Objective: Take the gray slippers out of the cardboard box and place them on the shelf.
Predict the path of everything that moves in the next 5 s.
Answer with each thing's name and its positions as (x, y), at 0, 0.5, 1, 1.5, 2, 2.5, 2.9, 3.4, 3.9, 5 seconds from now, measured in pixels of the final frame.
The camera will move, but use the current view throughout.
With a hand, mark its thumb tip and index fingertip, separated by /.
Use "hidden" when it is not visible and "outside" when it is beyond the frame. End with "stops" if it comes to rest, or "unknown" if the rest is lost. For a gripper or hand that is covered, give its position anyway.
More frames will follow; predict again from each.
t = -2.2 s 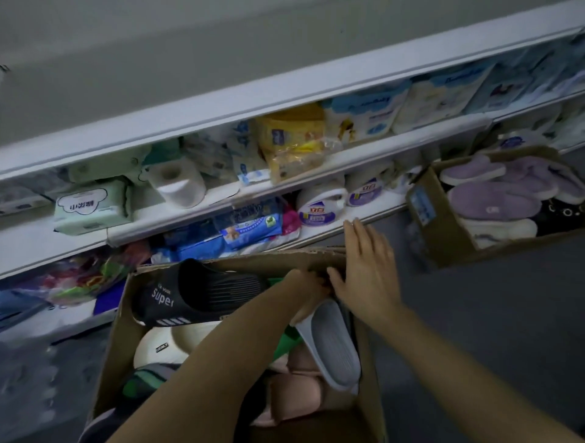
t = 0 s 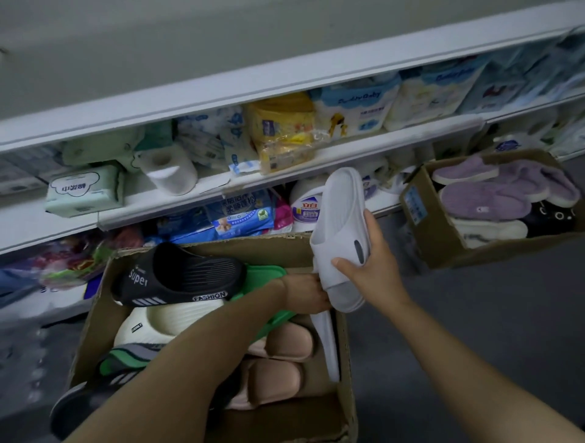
gray slipper: (341, 239) (345, 238) (345, 232) (348, 159) outside hidden outside outside outside outside
gray slipper: hidden (335, 310) (325, 290) (223, 137) outside hidden hidden outside outside outside
right hand: (332, 259)/(363, 209) (345, 254)/(365, 207) (343, 248)/(364, 203) (342, 184)/(375, 121) outside unknown

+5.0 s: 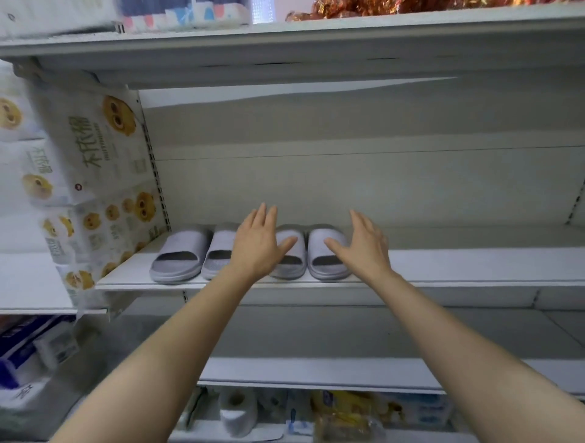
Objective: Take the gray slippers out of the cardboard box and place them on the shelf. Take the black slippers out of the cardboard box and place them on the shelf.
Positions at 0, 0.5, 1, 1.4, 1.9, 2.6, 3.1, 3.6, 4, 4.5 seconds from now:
black slipper with white lettering: outside outside outside outside outside outside outside outside outside (427, 364)
black slipper with white lettering: outside outside outside outside outside outside outside outside outside (554, 386)
left hand: (294, 232)/(270, 203) (263, 250)/(243, 182) outside/(188, 404) outside outside outside outside outside outside/(288, 428) (441, 383)/(384, 302)
right hand: (327, 238)/(354, 209) (342, 252)/(380, 200) outside/(333, 398) outside outside outside outside outside outside (561, 414)/outside

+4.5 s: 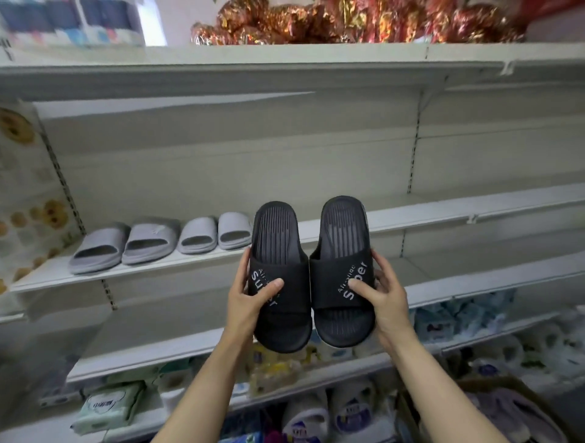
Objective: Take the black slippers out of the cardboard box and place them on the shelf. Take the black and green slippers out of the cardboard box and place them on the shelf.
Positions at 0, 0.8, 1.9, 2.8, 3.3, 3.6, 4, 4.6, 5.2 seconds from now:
black slipper with white lettering: (280, 277) (295, 215) (284, 225) (279, 225) (281, 223) (275, 223) stops
black slipper with white lettering: (343, 271) (332, 210) (313, 220) stops
left hand: (285, 283)/(256, 247) (295, 210)/(278, 195) (294, 213)/(265, 209) (289, 211)/(260, 203) (286, 207)/(260, 198) (285, 201)/(262, 171) (265, 224)/(241, 173) outside/(117, 400) outside
right hand: (345, 284)/(366, 250) (338, 204)/(341, 192) (302, 217)/(313, 200) (294, 214)/(306, 199) (300, 208)/(315, 195) (309, 199)/(323, 175) (303, 209)/(322, 169) (240, 436)/(254, 377) outside

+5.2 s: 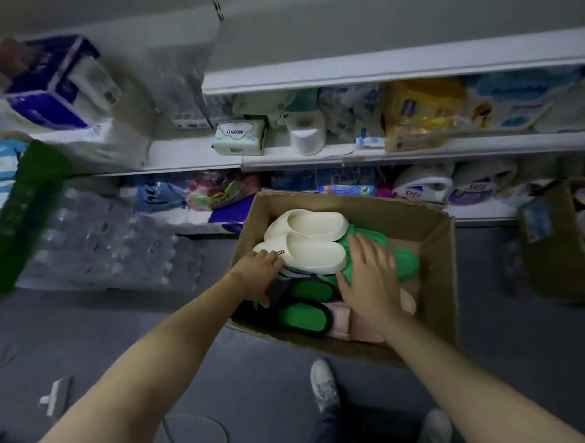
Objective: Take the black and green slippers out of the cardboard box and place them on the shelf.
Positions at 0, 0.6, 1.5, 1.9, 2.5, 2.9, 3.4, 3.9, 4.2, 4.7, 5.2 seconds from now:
black and green slipper: (297, 289) (290, 237) (301, 225) (306, 226) (320, 236) (377, 212) outside hidden hidden outside outside
black and green slipper: (288, 316) (288, 316) (306, 310) (356, 258) (357, 260) (424, 235) outside hidden hidden outside outside
left hand: (270, 303)/(282, 260) (268, 259)/(275, 223) (299, 245)/(293, 214) (313, 241)/(304, 220) (331, 243)/(318, 218) (383, 216)/(359, 185) outside unknown
right hand: (342, 276)/(354, 239) (305, 318)/(322, 295) (310, 304)/(319, 293) (362, 259)/(354, 246) (346, 253)/(382, 242) (423, 236)/(453, 209) outside unknown

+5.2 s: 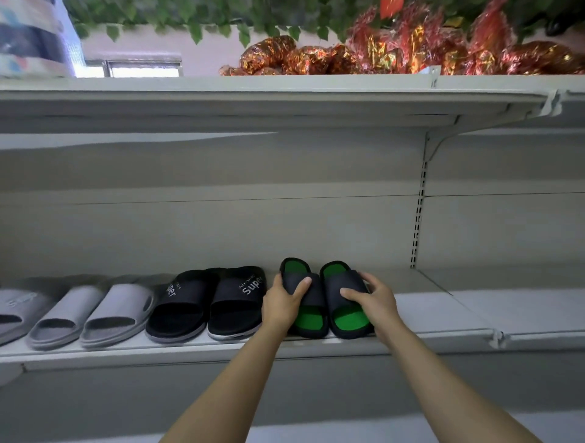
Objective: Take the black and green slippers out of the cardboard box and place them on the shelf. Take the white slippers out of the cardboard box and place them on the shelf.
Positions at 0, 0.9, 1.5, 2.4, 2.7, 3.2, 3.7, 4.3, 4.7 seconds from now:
left hand: (311, 276)/(291, 278) (315, 285)/(280, 273) (316, 285)/(280, 272) (261, 286)/(239, 220) (176, 369)/(153, 279) outside outside outside outside
right hand: (339, 292)/(354, 273) (324, 293)/(346, 273) (328, 292)/(348, 272) (319, 276)/(346, 229) (271, 351)/(309, 274) outside/(109, 439) outside outside outside

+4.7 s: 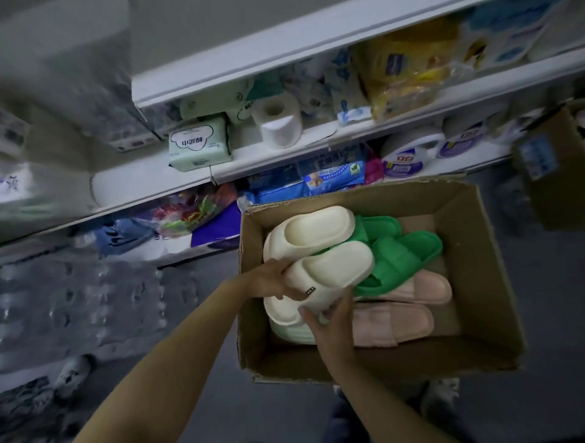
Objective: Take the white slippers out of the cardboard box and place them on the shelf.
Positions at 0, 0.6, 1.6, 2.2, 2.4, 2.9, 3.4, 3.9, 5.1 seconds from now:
white slipper: (318, 282) (344, 302) outside hidden hidden hidden hidden hidden hidden
white slipper: (308, 234) (311, 242) (492, 109) hidden hidden hidden hidden hidden outside
left hand: (302, 293)/(295, 260) (290, 263)/(288, 225) (514, 152)/(439, 52) unknown
right hand: (295, 303)/(345, 281) (331, 303)/(375, 278) outside unknown

